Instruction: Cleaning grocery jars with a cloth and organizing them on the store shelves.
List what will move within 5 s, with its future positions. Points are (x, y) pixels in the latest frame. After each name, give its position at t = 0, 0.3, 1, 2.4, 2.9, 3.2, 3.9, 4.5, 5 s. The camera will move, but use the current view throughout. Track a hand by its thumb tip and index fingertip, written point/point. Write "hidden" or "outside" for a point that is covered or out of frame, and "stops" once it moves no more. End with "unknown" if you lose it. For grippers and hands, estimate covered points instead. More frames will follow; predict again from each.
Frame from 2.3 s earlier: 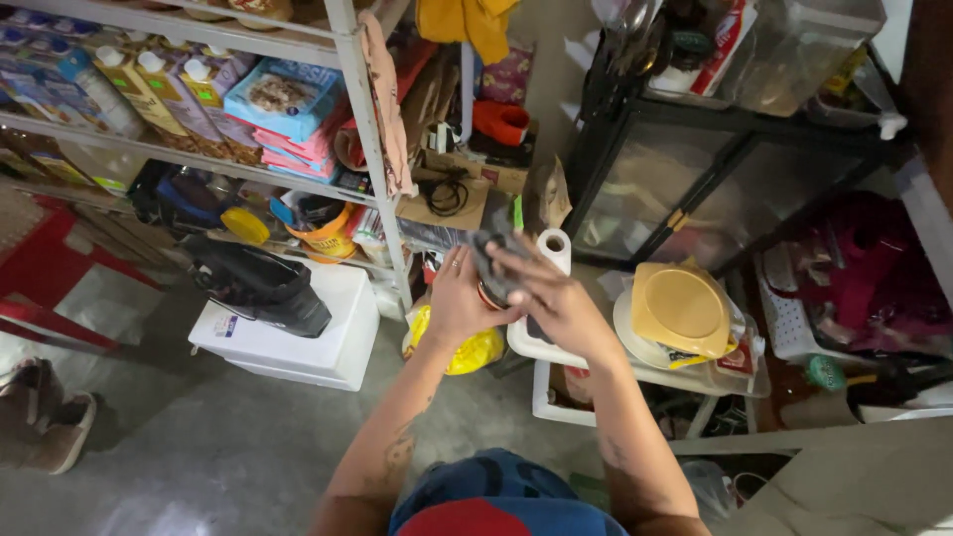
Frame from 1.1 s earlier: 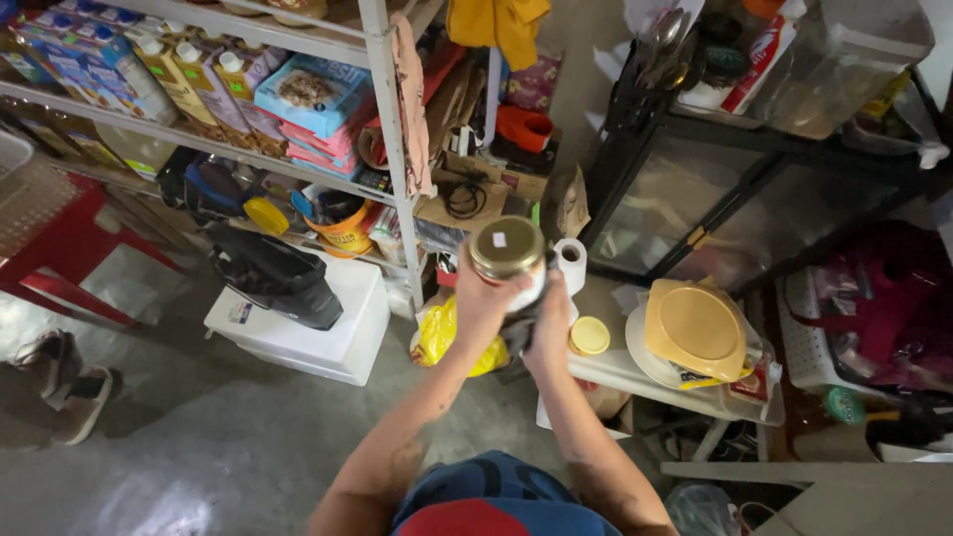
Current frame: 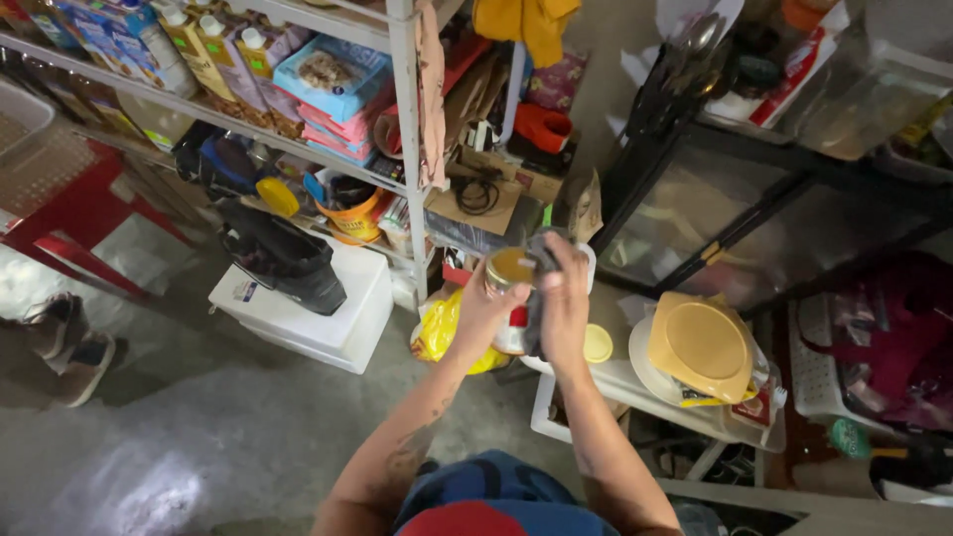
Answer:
large gold-lidded jar with red and white label: (512, 287) (518, 290) (485, 278) (485, 275) (466, 266) (484, 265) (459, 244) (454, 241) (466, 257)
dark grey cloth: (539, 290) (546, 345) (523, 292) (491, 219) (467, 258) (511, 310) (463, 270) (506, 287) (500, 300)
left hand: (536, 290)/(508, 251) (501, 278)/(506, 231) (487, 264)/(484, 225) (499, 312)/(486, 253) (470, 234)/(477, 232) (465, 248)/(467, 216) (463, 236)/(444, 210) (452, 229)/(454, 197) (449, 213)/(466, 203)
right hand: (551, 272)/(545, 236) (566, 278)/(538, 281) (533, 234)/(525, 225) (485, 250)/(480, 223) (468, 253)/(484, 214) (530, 261)/(503, 257) (466, 252)/(495, 216) (531, 250)/(517, 257) (516, 247)/(496, 246)

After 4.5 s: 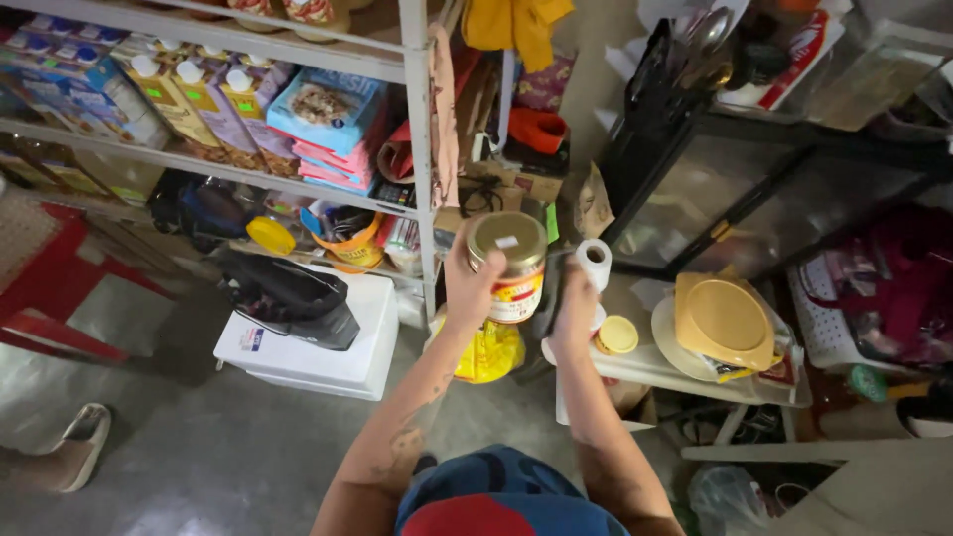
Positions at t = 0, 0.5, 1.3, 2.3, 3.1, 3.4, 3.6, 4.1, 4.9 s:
large gold-lidded jar with red and white label: (508, 266) (508, 274) (493, 287) (491, 278) (487, 276) (467, 265) (495, 275) (453, 297) (484, 280)
dark grey cloth: (552, 298) (546, 311) (505, 285) (531, 314) (519, 269) (506, 316) (514, 320) (465, 288) (525, 307)
left hand: (509, 257)/(495, 219) (494, 237)/(498, 218) (528, 306)/(507, 259) (483, 294)/(463, 223) (503, 275)/(472, 224) (479, 289)/(435, 216) (508, 331)/(475, 230) (442, 255)/(446, 242) (460, 273)/(455, 242)
right hand: (574, 256)/(558, 265) (556, 255)/(529, 254) (489, 276)/(491, 232) (532, 261)/(505, 250) (531, 235)/(534, 218) (525, 247)/(489, 254) (527, 243)/(502, 241) (433, 316)/(446, 273) (525, 255)/(493, 249)

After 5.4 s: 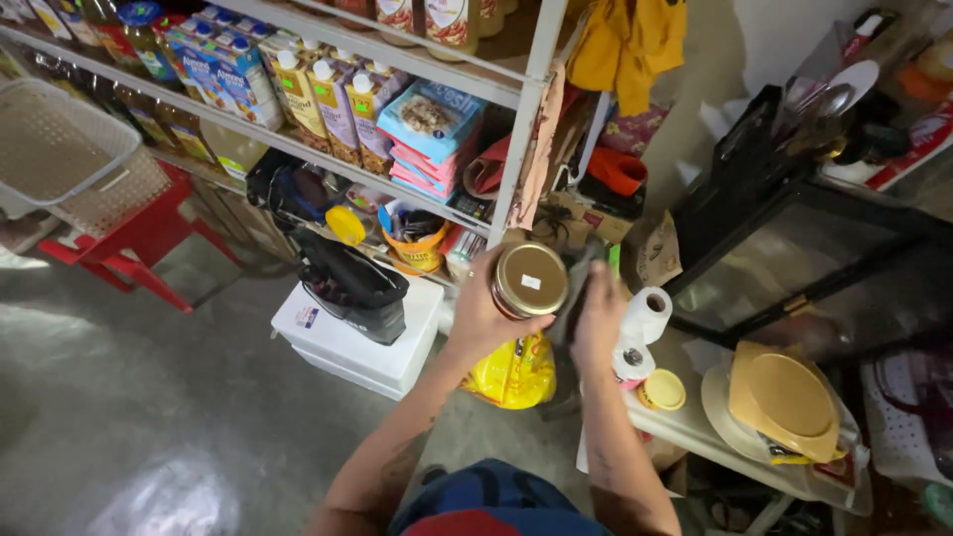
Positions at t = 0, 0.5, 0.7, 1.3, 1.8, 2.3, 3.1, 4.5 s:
large gold-lidded jar with red and white label: (527, 281) (525, 308) (503, 302) (496, 278) (519, 278) (478, 276) (314, 192) outside
dark grey cloth: (576, 295) (530, 281) (518, 295) (530, 291) (548, 327) (518, 296) (348, 239) (168, 48)
left hand: (553, 327)/(509, 248) (542, 330)/(521, 288) (527, 321)/(515, 279) (510, 267)/(475, 238) (523, 300)/(501, 231) (485, 276)/(465, 234) (305, 193)/(297, 163) outside
right hand: (594, 266)/(595, 261) (539, 241)/(535, 225) (504, 278)/(503, 249) (537, 253)/(524, 227) (563, 272)/(539, 264) (525, 256)/(552, 255) (361, 197)/(358, 181) (162, 24)/(187, 21)

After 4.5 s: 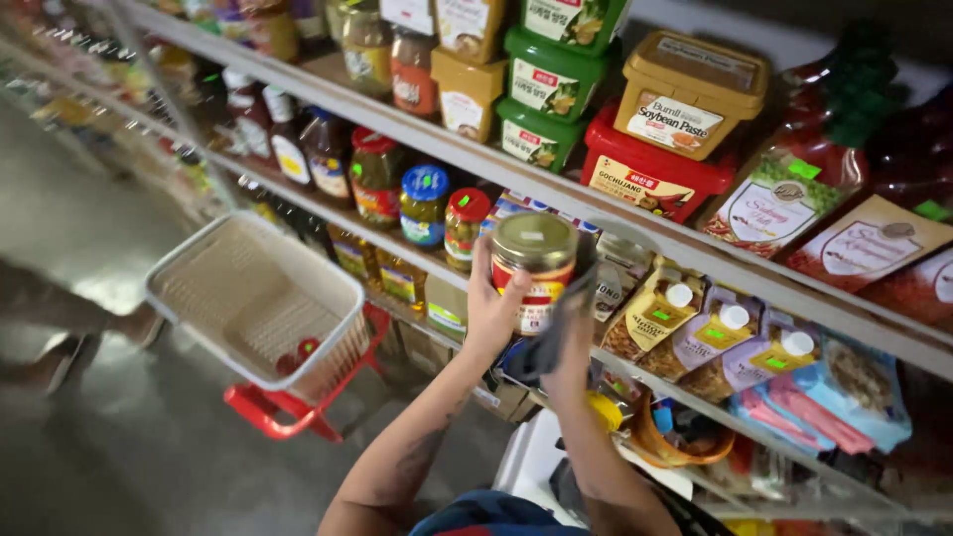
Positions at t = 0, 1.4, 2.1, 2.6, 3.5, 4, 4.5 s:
large gold-lidded jar with red and white label: (533, 271) (344, 32) outside outside hidden hidden hidden
dark grey cloth: (566, 316) (361, 107) outside outside (302, 249) (349, 350) (349, 349)
small red-lidded jar with green contents: (308, 350) (308, 350) (308, 350) (308, 350) (308, 350) (308, 350) (331, 367)
left hand: (527, 272)/(497, 229) (329, 65)/(331, 6) outside outside (308, 196)/(333, 188) (335, 319)/(337, 335) (330, 375)/(333, 368)
right hand: (575, 296)/(577, 274) (313, 77)/(406, 15) outside outside (302, 231)/(311, 213) (343, 329)/(365, 335) (342, 345)/(367, 334)

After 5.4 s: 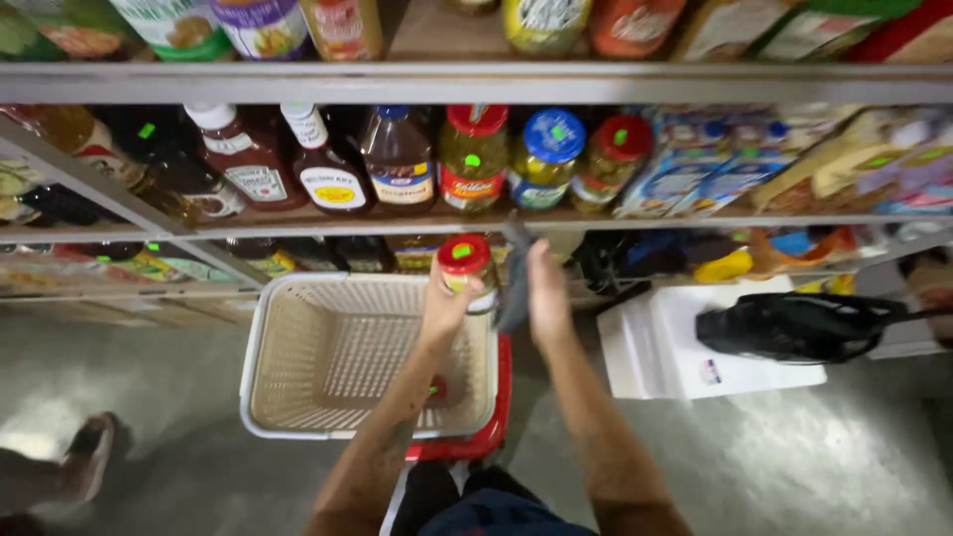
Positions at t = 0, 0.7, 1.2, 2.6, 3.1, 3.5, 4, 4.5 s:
dark grey cloth: (514, 278) (596, 266) (663, 261) (711, 243) (688, 247) (690, 242) (697, 246) (663, 222)
small red-lidded jar with green contents: (469, 272) (616, 284) (741, 255) (818, 274) (766, 259) (772, 257) (749, 260) hidden
left hand: (486, 282)/(464, 254) (589, 239)/(581, 220) (680, 216)/(638, 189) (690, 225)/(658, 174) (655, 190)/(620, 172) (615, 179)/(625, 189) (670, 255)/(637, 192) (632, 225)/(642, 195)
right hand: (525, 238)/(530, 233) (623, 229)/(619, 192) (686, 251)/(714, 190) (700, 186)/(685, 163) (709, 203)/(723, 180) (710, 208)/(692, 168) (681, 209)/(692, 167) (661, 203)/(678, 160)

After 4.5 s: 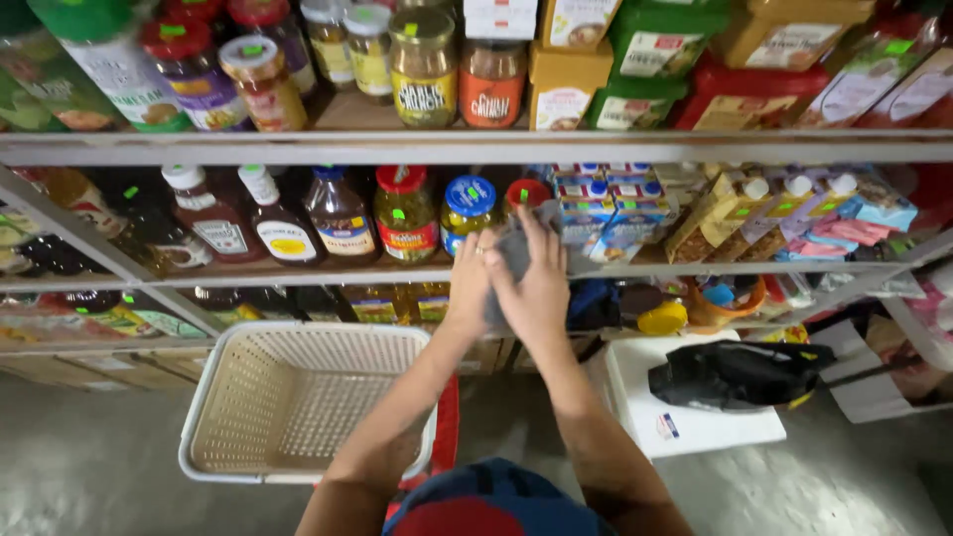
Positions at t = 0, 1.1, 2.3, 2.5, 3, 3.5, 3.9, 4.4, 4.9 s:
dark grey cloth: (511, 261) (559, 293) (545, 296) (557, 286) (540, 280) (557, 284) (541, 269) (531, 259) (463, 259)
small red-lidded jar with green contents: hidden (517, 281) (519, 251) (520, 261) (512, 280) (499, 261) (519, 284) (496, 261) (422, 193)
left hand: (507, 269)/(509, 243) (477, 250)/(503, 238) (551, 261)/(509, 210) (563, 280)/(517, 222) (527, 246)/(526, 232) (519, 238)/(499, 223) (554, 312)/(527, 251) (497, 236)/(489, 219) (438, 212)/(411, 131)
right hand: (504, 245)/(519, 212) (567, 268)/(544, 251) (575, 247)/(563, 240) (570, 248)/(554, 235) (540, 236)/(527, 209) (567, 269)/(565, 254) (547, 228)/(531, 218) (540, 259)/(531, 235) (412, 256)/(438, 197)

